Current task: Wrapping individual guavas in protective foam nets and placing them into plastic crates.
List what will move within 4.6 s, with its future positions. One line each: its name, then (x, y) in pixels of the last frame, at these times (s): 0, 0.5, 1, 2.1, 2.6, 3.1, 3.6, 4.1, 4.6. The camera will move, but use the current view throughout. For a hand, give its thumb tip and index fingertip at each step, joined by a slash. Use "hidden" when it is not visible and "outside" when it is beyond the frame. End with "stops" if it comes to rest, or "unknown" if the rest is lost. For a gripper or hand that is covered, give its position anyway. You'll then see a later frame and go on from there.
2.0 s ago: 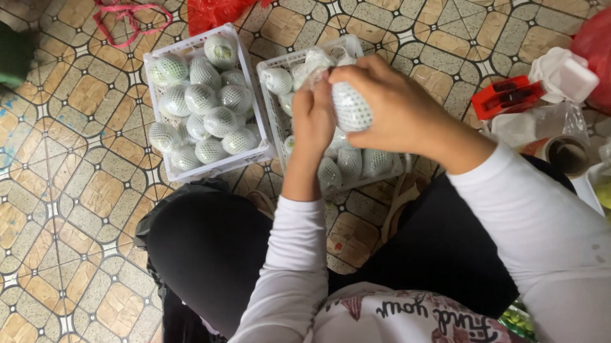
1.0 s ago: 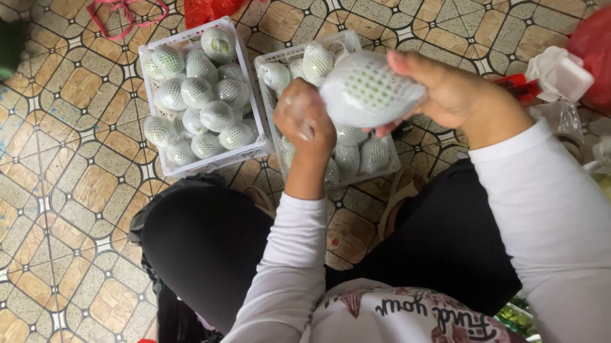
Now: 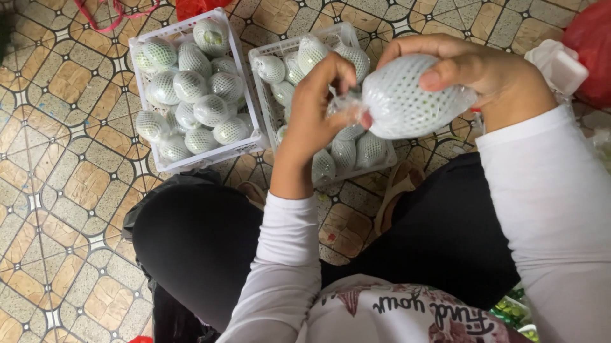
guava in white foam net and plastic wrap: (412, 96) (396, 90) (356, 78) (366, 86) (386, 86) (336, 53) (302, 61) (309, 59) (311, 56)
black tape dispenser: (393, 122) (393, 122) (393, 122) (393, 122) (393, 122) (393, 122) (409, 84) (397, 107) (397, 109)
left hand: (374, 113)/(357, 88) (374, 99)/(387, 49) (376, 82)/(352, 51) (387, 98)/(355, 65) (370, 79)/(376, 53) (305, 62)/(334, 30) (286, 68)/(310, 56) (295, 62)/(317, 52) (298, 57)/(322, 46)
right hand: (425, 83)/(380, 75) (405, 88)/(380, 56) (357, 74)/(359, 74) (373, 71)/(363, 66) (375, 80)/(379, 57) unknown

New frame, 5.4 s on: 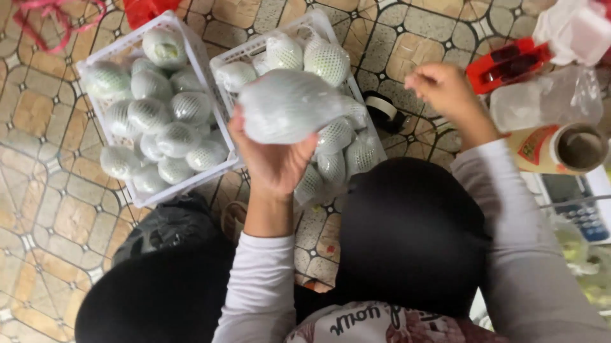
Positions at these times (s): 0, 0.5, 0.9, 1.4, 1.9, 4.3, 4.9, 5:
guava in white foam net and plastic wrap: (286, 107) (310, 175) (307, 205) (286, 200) (287, 181) (290, 136) (343, 203) (348, 201)
left hand: (239, 107)/(291, 80) (306, 191)/(302, 117) (236, 237)/(311, 139) (291, 250)/(273, 158) (304, 203)/(246, 141) (322, 154)/(263, 113) (358, 193)/(349, 176) (358, 184)/(350, 163)
right hand: (410, 86)/(409, 92) (350, 201)/(311, 150) (322, 214)/(310, 174) (308, 210)/(285, 145) (326, 126)/(321, 96) (319, 129)/(385, 109) (301, 166)/(310, 168) (297, 165)/(311, 163)

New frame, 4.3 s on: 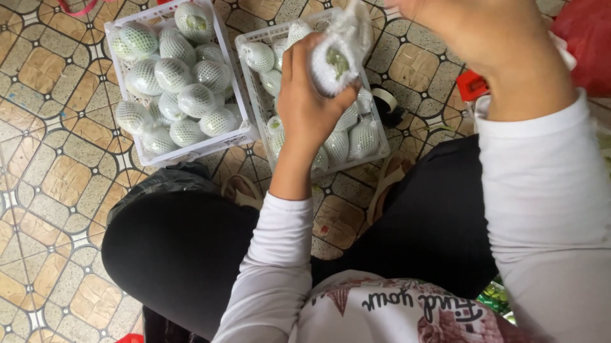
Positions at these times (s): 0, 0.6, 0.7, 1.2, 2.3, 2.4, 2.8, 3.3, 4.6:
guava in white foam net and plastic wrap: (335, 65) (377, 118) (379, 121) (331, 81) (336, 59) (337, 66) (335, 55) (335, 31) (365, 52)
left hand: (358, 87)/(318, 39) (393, 104)/(384, 97) (391, 102)/(383, 91) (300, 56)/(327, 51) (279, 74)/(299, 95) (272, 79)/(291, 100) (281, 58)/(304, 90) (297, 61)/(317, 98) (346, 75)/(353, 66)
right hand: (374, 39)/(424, 33) (346, 83)/(353, 85) (341, 85)/(354, 83) (350, 104)/(326, 39) (354, 69)/(338, 24) (352, 40)/(335, 52) (354, 82)/(333, 17) (355, 69)/outside outside/(359, 60)

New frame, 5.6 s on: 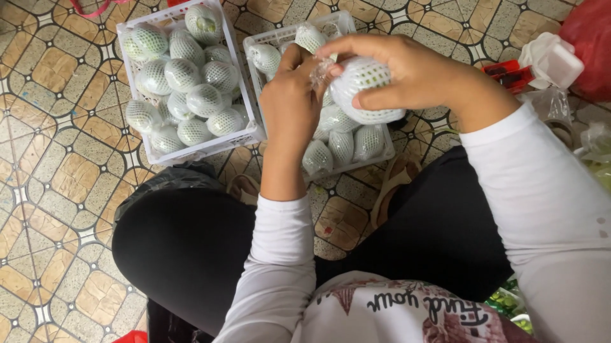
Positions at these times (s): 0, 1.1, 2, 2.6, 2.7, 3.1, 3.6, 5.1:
guava in white foam net and plastic wrap: (368, 91) (369, 99) (370, 98) (355, 88) (352, 81) (348, 81) (362, 102) (338, 71)
black tape dispenser: (398, 124) (398, 124) (398, 124) (398, 124) (398, 124) (398, 124) (398, 124) (390, 103)
left hand: (334, 68)/(323, 68) (329, 89)/(329, 84) (333, 88)/(335, 83) (334, 78)/(327, 74) (331, 71)/(348, 68) (330, 66)/(357, 65) (346, 76)/(369, 81) (316, 56)/(342, 46)
right hand: (359, 103)/(321, 51) (360, 114)/(338, 88) (361, 110)/(341, 87) (348, 102)/(336, 74) (344, 97)/(336, 62) (336, 107)/(317, 44) (354, 78)/(352, 73) (400, 113)/(399, 123)

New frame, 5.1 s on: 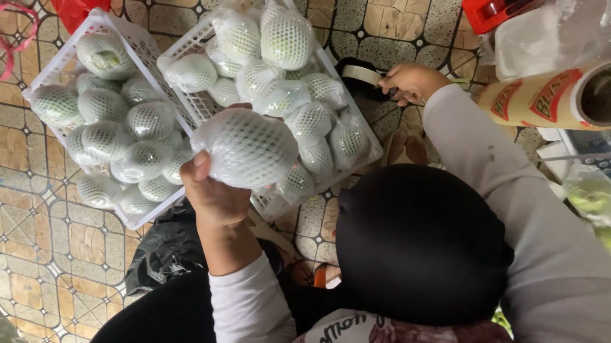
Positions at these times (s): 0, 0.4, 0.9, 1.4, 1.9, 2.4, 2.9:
guava in white foam net and plastic wrap: (244, 148) (241, 151) (239, 152) (246, 145) (203, 251) (182, 284) (155, 275)
left hand: (198, 155)/(241, 100) (195, 159)/(240, 101) (191, 158)/(242, 101) (203, 174)/(244, 101) (201, 262)/(196, 155) (97, 342)/(154, 201) (178, 328)/(114, 224)
right hand: (382, 81)/(384, 93) (391, 82)/(396, 92) (395, 89)/(397, 102) (366, 58)/(369, 75) (214, 310)/(274, 316) (214, 296)/(253, 304) (199, 274)/(249, 315)

